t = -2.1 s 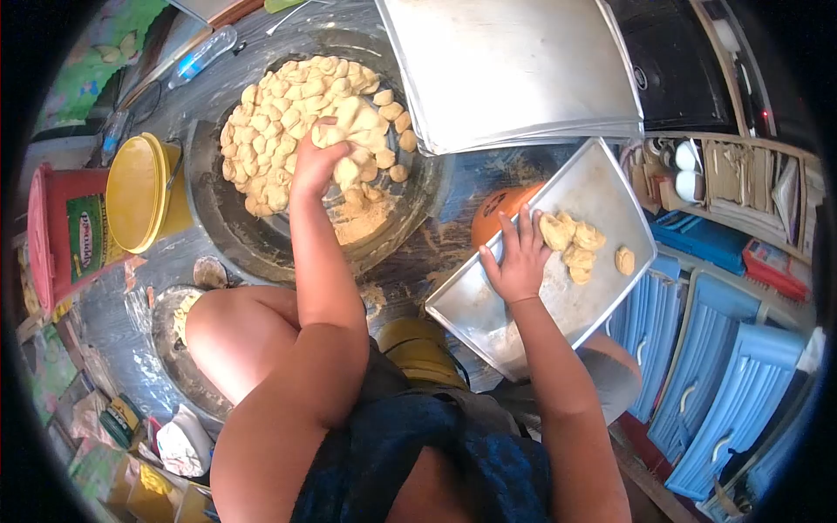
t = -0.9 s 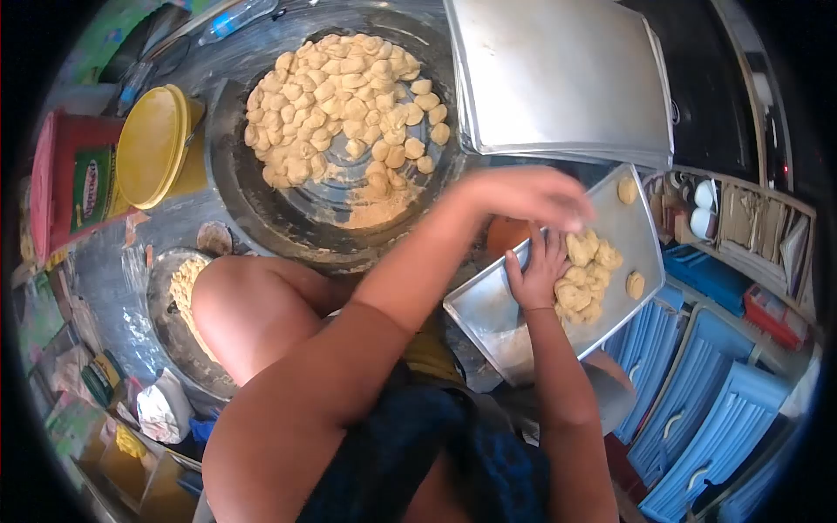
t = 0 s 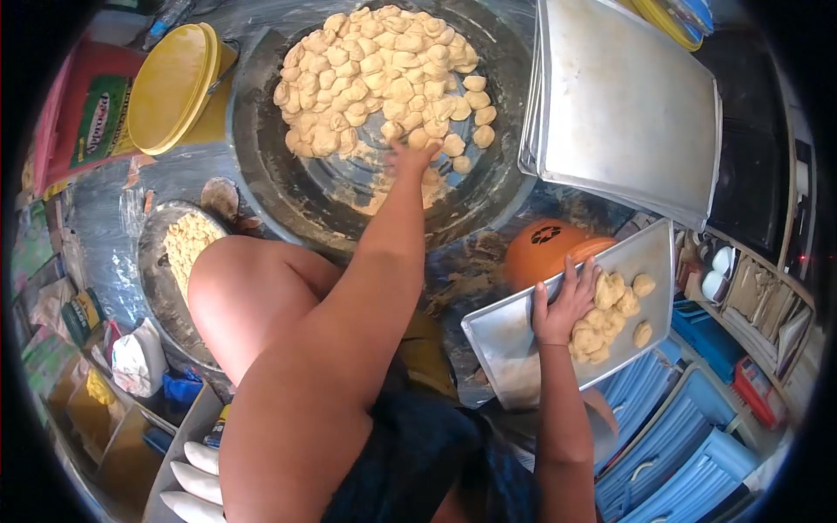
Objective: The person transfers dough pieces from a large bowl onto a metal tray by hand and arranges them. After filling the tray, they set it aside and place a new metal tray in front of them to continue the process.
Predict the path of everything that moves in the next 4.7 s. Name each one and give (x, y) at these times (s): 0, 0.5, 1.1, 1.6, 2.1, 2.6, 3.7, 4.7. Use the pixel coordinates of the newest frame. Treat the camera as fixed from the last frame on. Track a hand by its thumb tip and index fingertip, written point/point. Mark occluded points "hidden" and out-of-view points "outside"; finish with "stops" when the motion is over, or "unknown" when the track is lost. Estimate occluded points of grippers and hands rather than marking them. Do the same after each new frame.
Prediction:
handful of dough pieces: (416, 144) (428, 147) (433, 146) (439, 145) (610, 347) (608, 336) (608, 336) hidden
handful of dough pieces: (476, 110) (476, 110) (476, 110) (476, 110) (476, 110) (475, 112) (454, 147) (539, 334)
left hand: (441, 145)/(388, 145) (466, 157)/(440, 120) (446, 167)/(452, 142) (434, 132)/(441, 117) (589, 359)/(614, 358) (462, 154)/(464, 123) (465, 159)/(473, 139) (519, 355)/(545, 325)
right hand: (539, 284)/(569, 259) (540, 285)/(571, 258) (537, 284)/(570, 258) (536, 283)/(566, 258) (540, 283)/(570, 261) (538, 282)/(568, 259) (538, 282)/(568, 258) (576, 360)/(582, 325)

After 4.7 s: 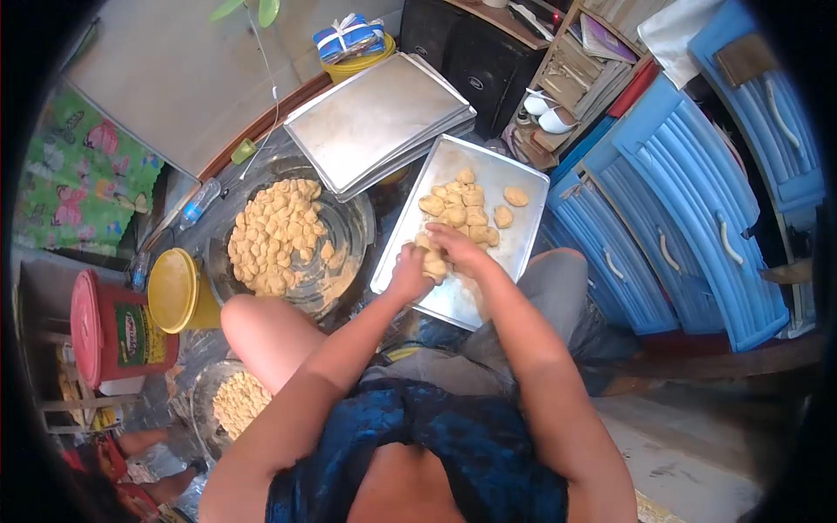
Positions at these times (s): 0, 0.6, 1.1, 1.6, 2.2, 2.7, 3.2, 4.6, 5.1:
round dough piece: hidden hidden (455, 190) (448, 181) (455, 159) stops
round dough piece: (466, 177) (466, 177) (466, 177) (466, 175) (477, 161) stops
oval dough piece: (515, 196) (515, 196) (515, 196) (515, 196) (515, 196) (515, 196) (511, 193) (504, 173) (504, 173)
left hand: (432, 282)/(423, 251) (438, 268)/(440, 255) (448, 233)/(455, 212) (447, 188)/(450, 172) (452, 187)/(456, 174) (451, 186)/(451, 168) (455, 194)/(454, 179) (448, 189)/(451, 178) (455, 200)/(458, 189)
right hand: (430, 236)/(428, 224) (466, 238)/(468, 216) (486, 225)/(484, 216) (467, 181)/(474, 169) (478, 168)/(481, 157) (463, 159)/(465, 145) (508, 199)/(513, 188) (519, 187)/(527, 178) (494, 171)/(497, 153)

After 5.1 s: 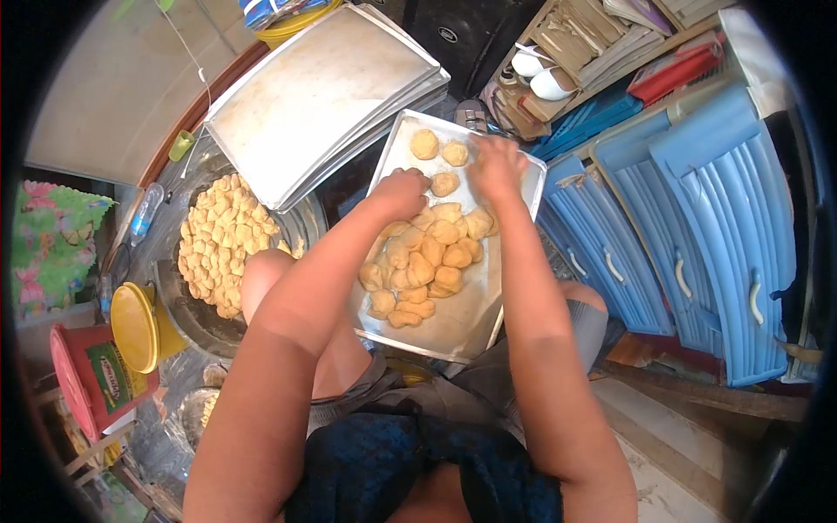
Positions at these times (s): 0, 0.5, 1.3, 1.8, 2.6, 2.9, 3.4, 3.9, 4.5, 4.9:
round dough piece: hidden hidden hidden (475, 233) (496, 211) (497, 211) (498, 210) (501, 203) stops
left hand: (424, 203)/(428, 185) (423, 195)/(431, 168) (411, 183)/(413, 165) (404, 183)/(406, 172) (438, 189)/(442, 171) (448, 191)/(455, 176) (461, 220)/(471, 205) (413, 230)/(423, 209) (398, 236)/(406, 218) (406, 198)/(414, 177)
right hand: (476, 161)/(480, 136) (450, 152)/(459, 138) (432, 192)/(438, 175) (473, 229)/(481, 223) (492, 214)/(504, 199) (473, 194)/(476, 183) (492, 210)/(511, 198) (452, 223)/(462, 201) (444, 244)/(456, 233) (433, 222)/(435, 211)

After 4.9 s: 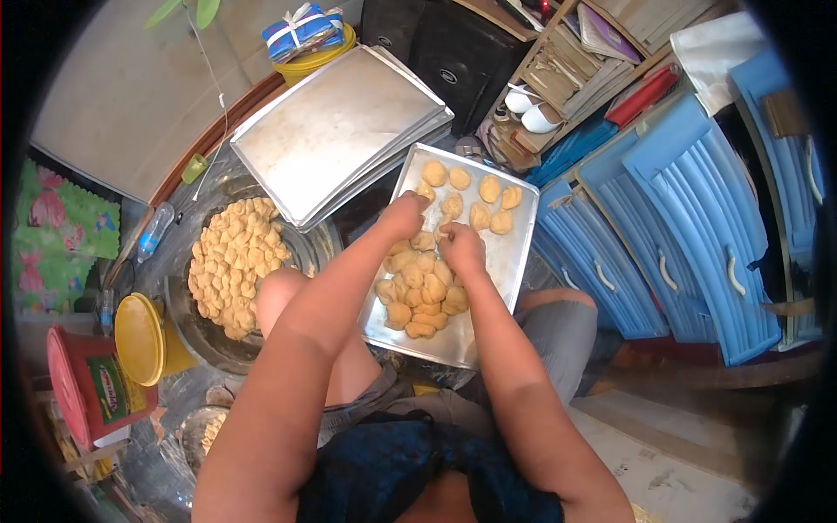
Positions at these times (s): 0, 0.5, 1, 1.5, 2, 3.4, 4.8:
round dough piece: hidden hidden hidden (453, 257) (474, 249) (496, 253) (495, 256)
left hand: (420, 220)/(426, 202) (419, 214)/(424, 202) (422, 214)/(425, 205) (427, 258)/(423, 235) (421, 249)/(413, 235) (461, 270)/(475, 250) (407, 280)/(410, 267)
right hand: (444, 240)/(444, 231) (459, 182)/(456, 162) (434, 186)/(429, 164) (456, 261)/(465, 244) (475, 248)/(481, 239) (495, 264)/(500, 249) (473, 296)/(475, 286)

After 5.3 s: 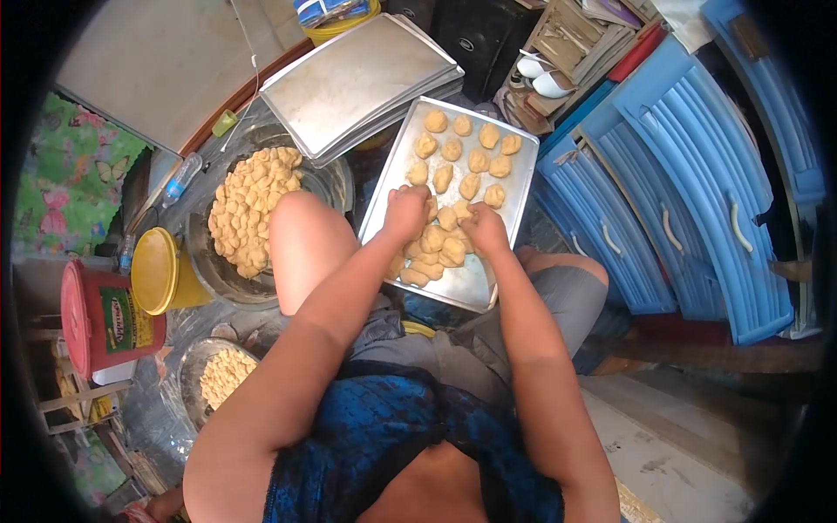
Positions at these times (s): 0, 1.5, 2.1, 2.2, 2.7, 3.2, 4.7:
left hand: (425, 206)/(427, 201) (422, 218)/(426, 208) (411, 210)/(411, 198) (408, 211)/(408, 199) (402, 210)/(400, 199) (394, 211)/(391, 201) (413, 213)/(411, 203)
right hand: (464, 227)/(471, 209) (458, 229)/(461, 208) (473, 485)/(445, 509) (476, 487)/(446, 507) (407, 480)/(387, 459) outside (410, 361)/(359, 361)

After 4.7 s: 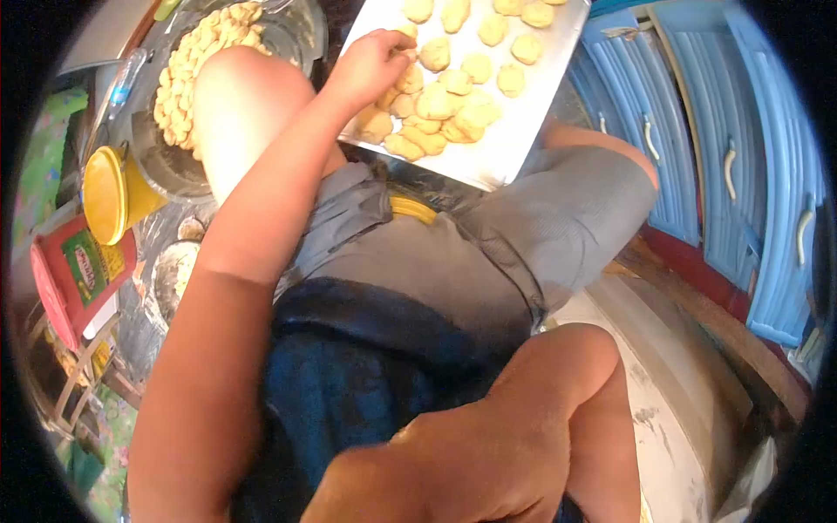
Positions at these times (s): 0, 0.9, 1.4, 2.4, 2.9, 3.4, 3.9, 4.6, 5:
clump of dough pieces: (438, 118) (424, 126) (426, 124) (451, 125) (453, 121) (457, 119) (122, 72) (171, 127) (171, 127)
left hand: (409, 55)/(406, 43) (406, 159)/(432, 94) (405, 147)/(423, 105) (436, 159)/(453, 116) (437, 154)/(449, 122) (434, 149)/(443, 118) (73, 142)/(62, 108) (396, 103)/(395, 89) (476, 117)/(477, 93)

